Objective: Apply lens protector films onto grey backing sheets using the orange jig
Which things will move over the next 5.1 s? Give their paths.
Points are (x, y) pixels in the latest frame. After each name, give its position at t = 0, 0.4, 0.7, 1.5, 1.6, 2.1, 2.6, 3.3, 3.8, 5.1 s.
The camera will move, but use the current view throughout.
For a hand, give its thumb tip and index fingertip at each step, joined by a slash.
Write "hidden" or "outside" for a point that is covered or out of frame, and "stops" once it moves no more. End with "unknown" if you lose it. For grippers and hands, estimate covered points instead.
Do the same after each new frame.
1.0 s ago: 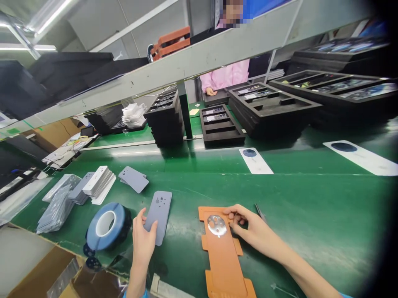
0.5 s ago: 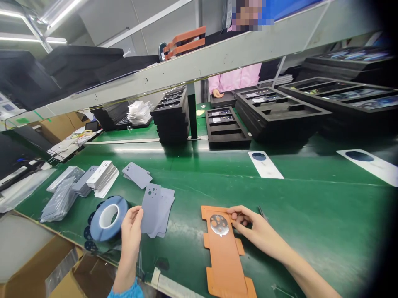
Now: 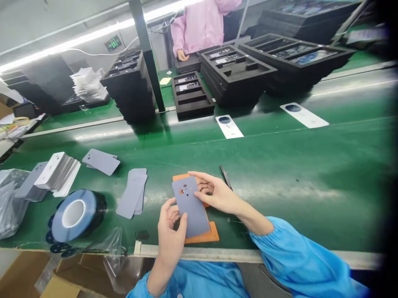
grey backing sheet with white reverse: (191, 207) (196, 205) (194, 204) (180, 200) (179, 203) (181, 208) (168, 214) (162, 163) (173, 139) (173, 140)
round shiny lens protector film: hidden hidden hidden hidden hidden hidden hidden (157, 151) (169, 132) (167, 135)
clear plastic carrier strip: (109, 251) (109, 251) (109, 251) (109, 251) (109, 251) (109, 251) (109, 251) (109, 251) (103, 263) (102, 264)
left hand: (183, 212)/(174, 199) (187, 223)/(184, 203) (188, 225)/(185, 203) (187, 225)/(184, 202) (187, 225)/(185, 202) (187, 225)/(186, 207) (171, 219)/(171, 202) (135, 230)/(137, 216) (107, 259)/(108, 261) (85, 280)/(90, 278)
right hand: (193, 195)/(186, 174) (202, 195)/(189, 179) (200, 196)/(190, 178) (172, 212)/(179, 183) (172, 210)/(179, 184) (190, 236)/(186, 207) (187, 232)/(184, 206) (174, 167)/(176, 157) (179, 142)/(181, 136) (123, 249)/(119, 256)

